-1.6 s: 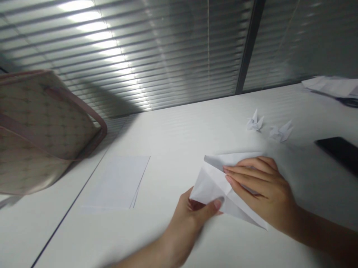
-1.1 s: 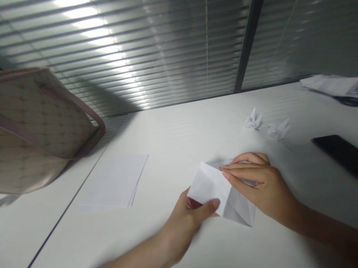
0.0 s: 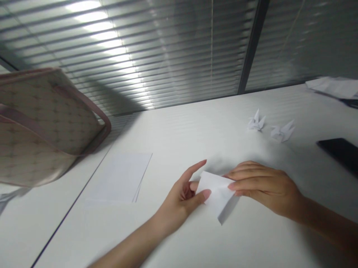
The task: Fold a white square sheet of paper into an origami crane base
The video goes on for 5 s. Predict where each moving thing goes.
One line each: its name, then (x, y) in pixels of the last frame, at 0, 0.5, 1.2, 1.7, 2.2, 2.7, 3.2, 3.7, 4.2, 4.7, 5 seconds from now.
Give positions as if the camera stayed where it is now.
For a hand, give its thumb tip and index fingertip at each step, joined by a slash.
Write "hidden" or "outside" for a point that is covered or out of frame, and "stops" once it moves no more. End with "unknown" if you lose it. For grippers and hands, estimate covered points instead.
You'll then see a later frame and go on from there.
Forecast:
partly folded white origami paper: (218, 194) (223, 187) (232, 187) (232, 210) (236, 214) (236, 201) (232, 214) (231, 201) (234, 226) (235, 231) (233, 226)
left hand: (213, 191)/(208, 164) (208, 211)/(220, 193) (202, 185)/(199, 173) (214, 188)/(205, 208) (226, 198)/(217, 211) (224, 205)/(227, 215) (218, 195)/(213, 203) (211, 190)/(207, 198) (222, 202)/(219, 208) (218, 200)/(222, 216) (213, 199)/(219, 211)
right hand: (236, 190)/(229, 191) (243, 185)/(237, 186) (238, 175)/(237, 172) (227, 188)/(225, 188) (225, 188)/(222, 189) (230, 178)/(228, 181) (228, 208)/(218, 184) (245, 178)/(231, 169) (237, 202)/(223, 189) (247, 217)/(226, 200) (247, 217)/(222, 200)

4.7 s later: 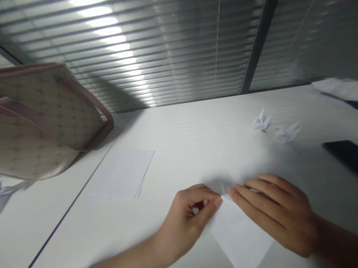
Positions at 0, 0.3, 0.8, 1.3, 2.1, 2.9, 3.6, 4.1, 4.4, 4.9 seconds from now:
partly folded white origami paper: (239, 231) (237, 225) (229, 189) (232, 215) (222, 193) (225, 212) (226, 217) (218, 207) (218, 204) (221, 203)
left hand: (222, 199)/(225, 215) (216, 198)/(222, 210) (204, 203)/(217, 196) (204, 198)/(211, 197) (200, 197)/(203, 201) (206, 189)/(199, 202) (212, 194)/(202, 206) (207, 191)/(204, 202) (209, 192)/(206, 203) (215, 194)/(210, 208)
right hand: (251, 217)/(229, 199) (251, 216)/(226, 199) (246, 216)/(219, 203) (239, 212)/(213, 195) (233, 211)/(218, 188) (242, 217)/(221, 186) (243, 203)/(225, 199) (236, 237)/(218, 198) (230, 217)/(218, 199) (245, 230)/(218, 209)

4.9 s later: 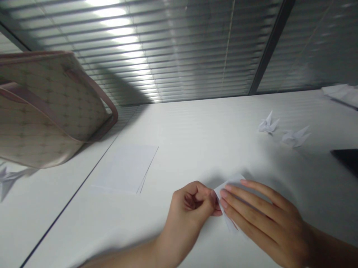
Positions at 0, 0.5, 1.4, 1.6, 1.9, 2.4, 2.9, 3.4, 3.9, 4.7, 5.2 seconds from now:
partly folded white origami paper: (227, 203) (228, 186) (227, 196) (224, 190) (219, 190) (219, 184) (228, 194) (227, 197) (229, 197) (233, 191) (226, 187)
left hand: (222, 194)/(215, 207) (219, 187)/(211, 197) (221, 189)/(210, 201) (216, 182)/(206, 193) (221, 188)/(208, 194) (215, 177)/(218, 184) (232, 199)/(231, 199) (220, 180)/(217, 198) (229, 194)/(222, 195) (228, 223)/(236, 195) (233, 257)/(235, 197)
right hand: (251, 231)/(222, 208) (231, 222)/(219, 208) (228, 198)/(224, 176) (230, 193)/(226, 173) (228, 194)/(222, 174) (230, 202)/(224, 177) (235, 180)/(232, 185) (225, 193)/(237, 194) (226, 186)/(233, 199) (230, 171)/(225, 167) (231, 183)/(215, 170)

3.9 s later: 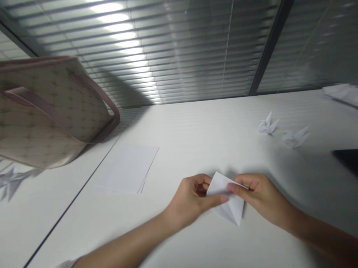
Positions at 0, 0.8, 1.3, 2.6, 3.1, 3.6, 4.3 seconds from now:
partly folded white origami paper: (228, 197) (232, 192) (225, 187) (221, 186) (220, 185) (219, 187) (220, 184)
left hand: (228, 193)/(221, 195) (227, 222)/(235, 195) (232, 257)/(235, 197) (205, 248)/(223, 202) (202, 244)/(223, 202) (201, 243)/(221, 201) (197, 198)/(205, 194)
right hand: (225, 186)/(232, 199) (230, 171)/(225, 167) (231, 183)/(215, 170) (236, 196)/(222, 172) (234, 198)/(223, 169) (244, 198)/(227, 182) (246, 197)/(228, 188)

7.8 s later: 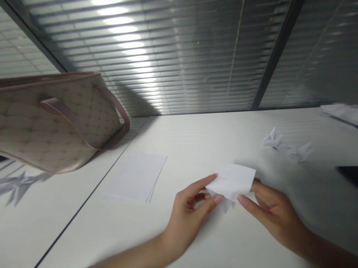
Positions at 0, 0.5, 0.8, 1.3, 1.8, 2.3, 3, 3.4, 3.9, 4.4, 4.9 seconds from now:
partly folded white origami paper: (231, 184) (229, 190) (223, 189) (220, 191) (228, 196) (234, 215) (234, 219) (233, 225) (236, 234) (244, 236) (243, 238)
left hand: (221, 198)/(217, 177) (228, 207)/(227, 182) (220, 204)/(227, 182) (218, 204)/(230, 185) (233, 217)/(237, 199) (226, 212)/(239, 209) (226, 212)/(238, 205) (228, 211)/(240, 207) (234, 206)/(237, 225) (238, 210)/(228, 233) (236, 213)/(220, 232)
right hand: (237, 200)/(227, 186) (233, 204)/(226, 204) (241, 197)/(243, 186) (243, 197)/(237, 194) (239, 207)/(239, 209) (237, 206)/(237, 205) (235, 207)/(236, 207) (234, 208)/(234, 206) (233, 199)/(233, 203) (231, 197)/(231, 203) (230, 200)/(230, 205)

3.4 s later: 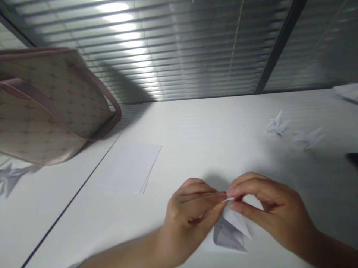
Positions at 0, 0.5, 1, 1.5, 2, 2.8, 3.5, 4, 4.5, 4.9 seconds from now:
partly folded white origami paper: (229, 221) (233, 231) (241, 232) (241, 234) (245, 236) (251, 245) (252, 244) (251, 243) stops
left hand: (224, 205)/(238, 203) (231, 201)/(234, 220) (236, 204)/(224, 229) (234, 207)/(215, 227) (234, 202)/(218, 225) (239, 207)/(234, 228) (235, 206)/(237, 214) (235, 203)/(236, 221) (235, 207)/(233, 230) (233, 208)/(233, 222)
right hand: (231, 202)/(231, 200) (230, 192)/(231, 197) (228, 189)/(228, 195) (227, 192)/(227, 198) (228, 194)/(229, 200) (228, 198)/(228, 205) (227, 197)/(226, 204) (226, 201)/(225, 203) (227, 200)/(228, 207) (228, 190)/(234, 208)

